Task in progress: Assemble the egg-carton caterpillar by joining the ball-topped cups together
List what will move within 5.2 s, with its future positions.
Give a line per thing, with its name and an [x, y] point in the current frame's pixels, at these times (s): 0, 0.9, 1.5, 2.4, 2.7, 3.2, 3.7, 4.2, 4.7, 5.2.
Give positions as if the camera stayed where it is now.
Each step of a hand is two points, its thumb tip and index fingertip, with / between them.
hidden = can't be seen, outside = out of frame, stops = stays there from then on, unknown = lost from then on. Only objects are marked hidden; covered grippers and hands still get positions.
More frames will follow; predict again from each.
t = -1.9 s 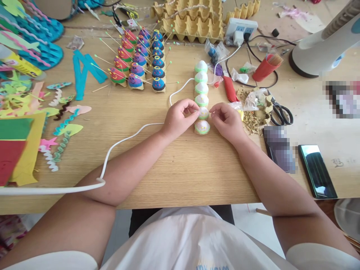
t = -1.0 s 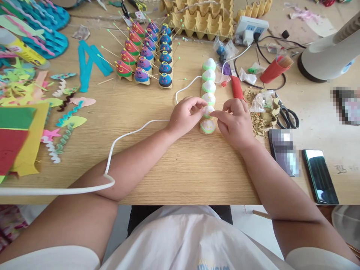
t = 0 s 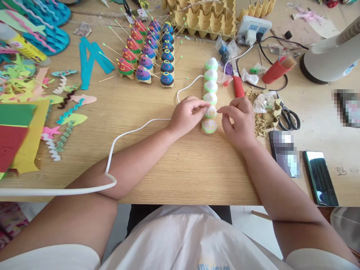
small clear plastic bag of yellow clay: hidden hidden [244, 114] [239, 87] [227, 96] [221, 101] [220, 104] [220, 102] [217, 110] [216, 111]
left hand: [204, 109]/[211, 106] [194, 91]/[198, 89] [199, 92]/[201, 91] [205, 94]/[206, 95] [209, 99]/[208, 99] [212, 105]/[210, 110] [211, 109]/[211, 110] [211, 105]/[207, 105] [215, 113]/[217, 109] [215, 113]/[211, 113]
right hand: [223, 113]/[214, 111] [242, 102]/[236, 95] [240, 109]/[255, 115] [244, 88]/[243, 97] [233, 103]/[229, 107] [229, 105]/[226, 108] [226, 109]/[224, 104] [230, 108]/[225, 105] [223, 111]/[219, 112] [221, 112]/[218, 111]

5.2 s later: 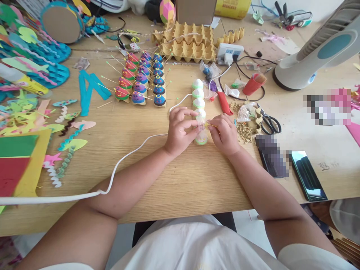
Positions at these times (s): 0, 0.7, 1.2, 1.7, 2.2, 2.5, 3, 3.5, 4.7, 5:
small clear plastic bag of yellow clay: [203, 127] [228, 106] [224, 108] [220, 113] [217, 118] stops
small piece of yellow clay: hidden [187, 109] [190, 111] [194, 113] [193, 116] [197, 121] [199, 123] [201, 125] [206, 129] [204, 128]
left hand: [204, 127]/[200, 127] [183, 109]/[186, 109] [192, 115]/[190, 112] [194, 116]/[193, 114] [196, 117]/[193, 117] [201, 122]/[197, 122] [205, 127]/[202, 130] [201, 121]/[201, 126] [210, 131]/[209, 129] [205, 126]/[204, 129]
right hand: [209, 126]/[206, 125] [225, 113]/[229, 100] [226, 110]/[222, 106] [220, 117]/[216, 118] [219, 123]/[216, 110] [206, 126]/[202, 119] [201, 129]/[200, 129] [208, 126]/[209, 133] [207, 130]/[204, 134] [206, 132]/[206, 121]

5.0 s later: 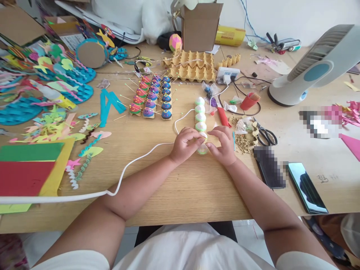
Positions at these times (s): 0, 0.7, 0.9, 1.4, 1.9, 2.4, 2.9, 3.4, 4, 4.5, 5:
small piece of yellow clay: [205, 140] [202, 136] [205, 137] [205, 133] [205, 129] [206, 125] [205, 125] [206, 124] [208, 127] [207, 129] [210, 126]
left hand: [205, 138]/[204, 140] [201, 134]/[202, 140] [202, 135]/[204, 139] [196, 131]/[198, 129] [195, 117]/[196, 117] [203, 124]/[204, 125] [202, 125]/[204, 124] [204, 125]/[204, 124] [207, 127]/[206, 126] [201, 120]/[200, 130] [195, 117]/[199, 126]
right hand: [206, 143]/[206, 134] [210, 138]/[209, 141] [206, 137]/[207, 140] [216, 115]/[215, 123] [212, 122]/[210, 128] [210, 121]/[209, 129] [206, 123]/[205, 125] [209, 122]/[206, 134] [212, 121]/[204, 130] [198, 131]/[198, 124] [214, 120]/[211, 128]

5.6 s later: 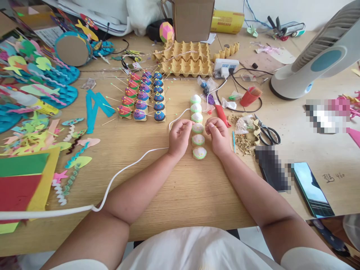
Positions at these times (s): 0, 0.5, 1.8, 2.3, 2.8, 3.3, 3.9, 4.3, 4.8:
left hand: [192, 120]/[193, 125] [192, 120]/[194, 125] [195, 123]/[196, 126] [200, 127]/[200, 125] [204, 130]/[204, 128] [201, 127]/[199, 128] [204, 130]/[202, 128] stops
right hand: [209, 122]/[207, 129] [208, 121]/[206, 128] [208, 120]/[204, 129] [209, 121]/[204, 132] [206, 125]/[203, 138] [211, 124]/[202, 135] [208, 122]/[204, 130] [208, 122]/[204, 131] [212, 121]/[205, 134]

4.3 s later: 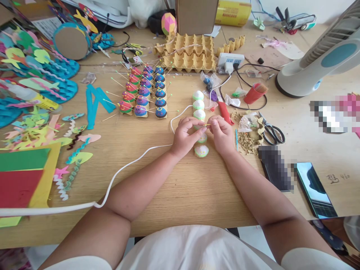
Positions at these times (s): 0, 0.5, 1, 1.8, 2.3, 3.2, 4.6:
right hand: [211, 120]/[207, 129] [215, 119]/[208, 132] [213, 118]/[208, 130] [210, 119]/[210, 129] [208, 121]/[207, 127] [208, 122]/[207, 130] [206, 125]/[206, 131]

